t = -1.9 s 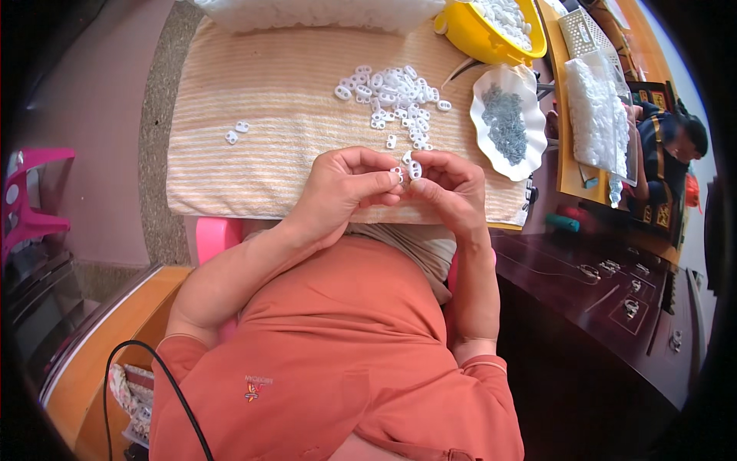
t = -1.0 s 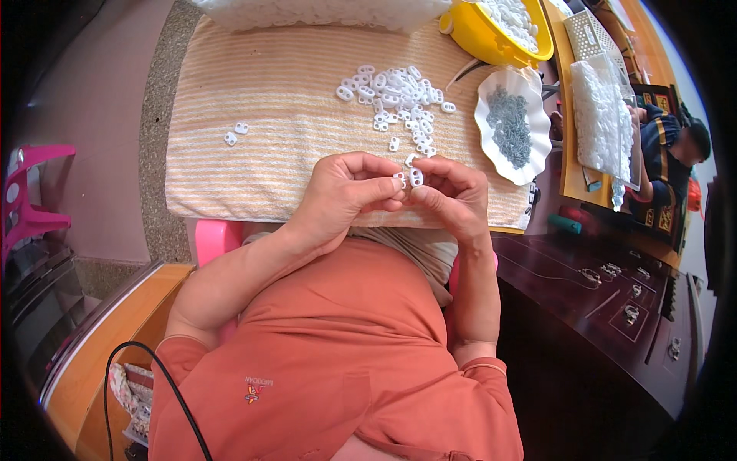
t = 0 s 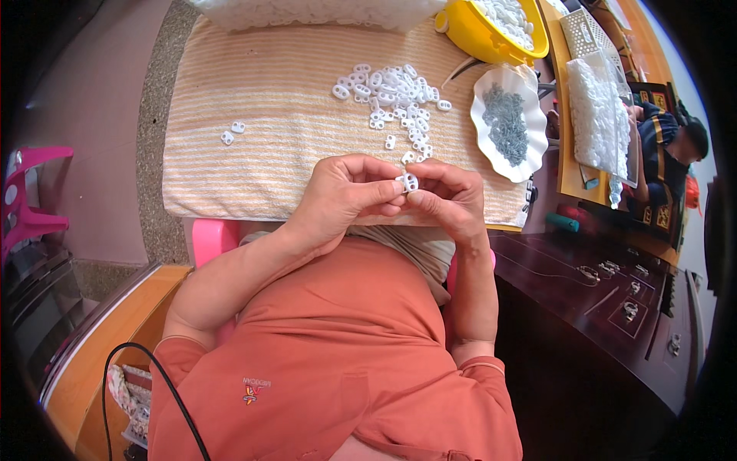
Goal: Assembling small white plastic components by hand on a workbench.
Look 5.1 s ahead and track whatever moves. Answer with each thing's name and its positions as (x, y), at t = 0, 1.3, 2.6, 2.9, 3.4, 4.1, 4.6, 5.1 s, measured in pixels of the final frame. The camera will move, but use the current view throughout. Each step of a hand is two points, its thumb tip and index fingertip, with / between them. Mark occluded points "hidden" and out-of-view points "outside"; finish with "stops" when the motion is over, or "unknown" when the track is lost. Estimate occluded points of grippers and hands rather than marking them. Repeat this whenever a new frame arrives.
white two-hole plastic shell: (411, 182) (414, 195) (542, 112) (563, 108) (606, 103) hidden hidden hidden
left hand: (396, 183)/(399, 175) (406, 195)/(400, 195) (402, 183)/(401, 184) (403, 182)/(401, 182) (400, 179)/(400, 180) (401, 181)/(402, 181) (404, 181)/(405, 181) (403, 187)/(401, 187)
right hand: (414, 198)/(408, 169) (414, 209)/(412, 181) (534, 118)/(542, 101) (581, 104)/(590, 93) (592, 106)/(606, 100) (575, 47)/(588, 37) (551, 341)/(529, 293) outside

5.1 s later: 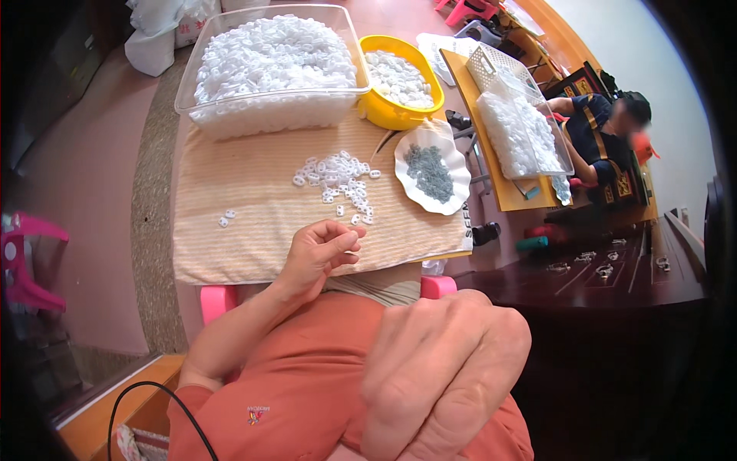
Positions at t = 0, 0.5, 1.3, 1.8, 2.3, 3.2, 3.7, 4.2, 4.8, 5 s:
left hand: (352, 236)/(351, 237) (351, 235)/(350, 237) (361, 237)/(360, 237) (357, 220)/(360, 226) (365, 220)/(361, 226) (348, 247)/(342, 236) (351, 230)/(354, 218) (351, 229)/(357, 218) (360, 226)/(356, 230) (357, 223)/(356, 233)
right hand: outside outside (343, 247)/(340, 265) (328, 239)/(327, 260) (311, 216)/(306, 219) (223, 297)/(215, 293) (177, 201)/(151, 188) (277, 205)/(266, 195) (324, 216)/(315, 205) (328, 218)/(324, 206)

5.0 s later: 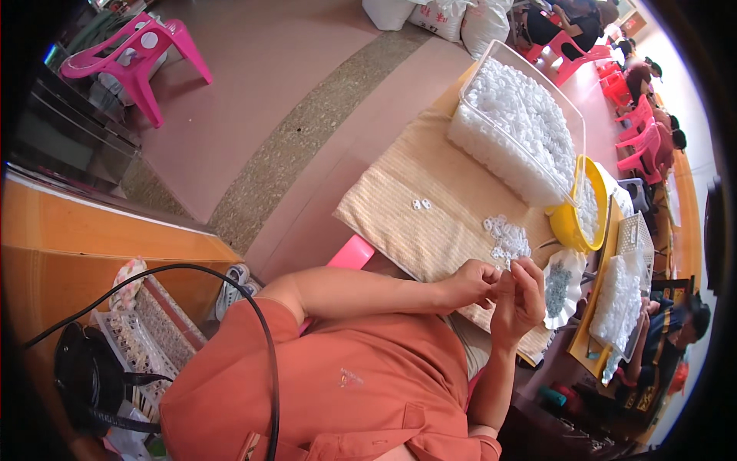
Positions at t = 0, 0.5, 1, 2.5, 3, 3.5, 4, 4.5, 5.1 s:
left hand: (507, 290)/(500, 296) (507, 293)/(502, 298) (502, 285)/(500, 286) (497, 266)/(498, 264) (502, 271)/(502, 275) (495, 271)/(494, 273) (495, 277)/(498, 274) (494, 279)/(496, 277) unknown
right hand: (507, 274)/(514, 266) (514, 286)/(519, 278) (530, 282)/(535, 275) (503, 272)/(503, 267) (507, 281)/(504, 272) (520, 298)/(521, 304) (550, 301)/(553, 295) (547, 299)/(545, 295) (541, 302)/(544, 298)

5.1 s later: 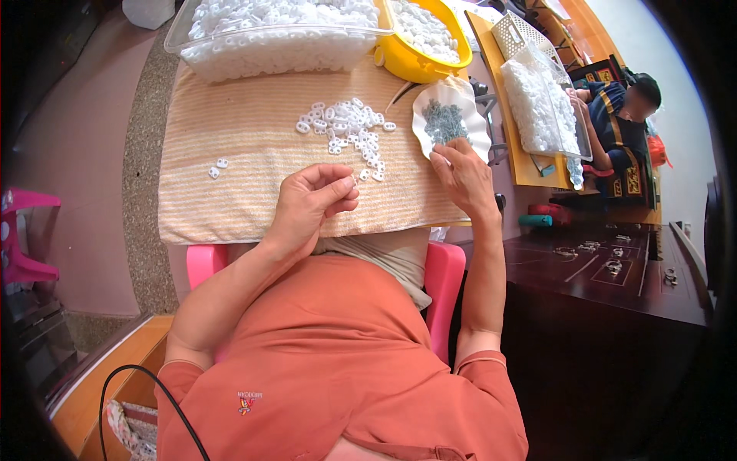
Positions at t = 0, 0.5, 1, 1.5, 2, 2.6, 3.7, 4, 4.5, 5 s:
small white plastic insert: (353, 180) (354, 181) (355, 182) (356, 183) (375, 202) (371, 209) hidden hidden (361, 195) (367, 202)
right hand: (437, 158)/(440, 151) (431, 162)/(436, 154) (431, 160)/(436, 157) (446, 153)/(449, 152) (385, 191)/(383, 192) (381, 195)/(375, 197) (372, 194)/(368, 197) (368, 197)/(370, 195) (418, 170)/(421, 170) (410, 175)/(408, 165)

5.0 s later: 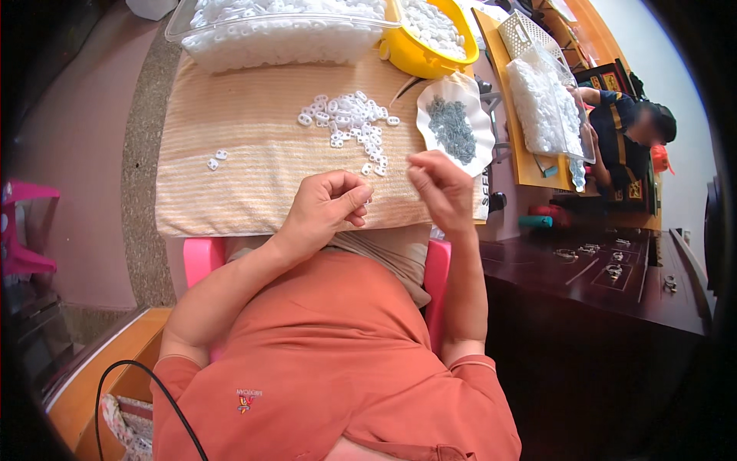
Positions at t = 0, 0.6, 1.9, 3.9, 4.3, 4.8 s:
left hand: (367, 188)/(369, 196) (367, 188)/(372, 197) (362, 190)/(367, 185) (361, 188)/(363, 183) stops
right hand: (413, 172)/(411, 162) (378, 196)/(375, 188) (378, 192)/(374, 189) (392, 163)/(391, 158) (385, 142)/(388, 135) (382, 145)/(386, 137)

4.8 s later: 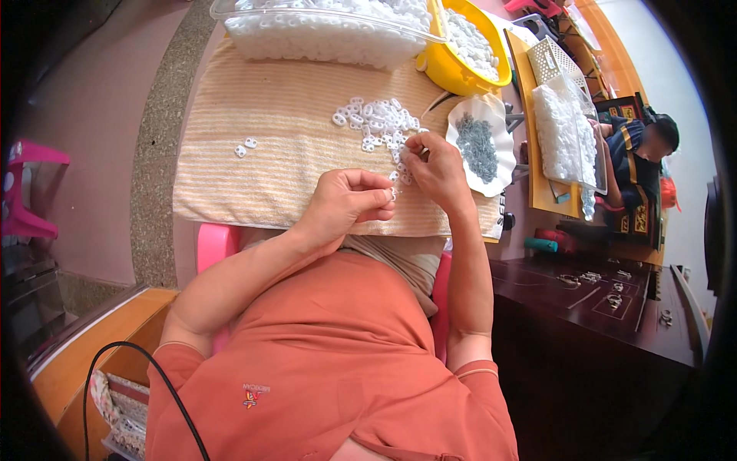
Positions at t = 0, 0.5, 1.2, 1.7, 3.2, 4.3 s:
white two-hole plastic shell: hidden hidden hidden (412, 179) (404, 194) (402, 200)
right hand: (409, 153)/(414, 146) (438, 163)/(435, 156) (429, 166)/(427, 157) (412, 188)/(411, 171) (404, 204)/(400, 183) (403, 211)/(398, 189)

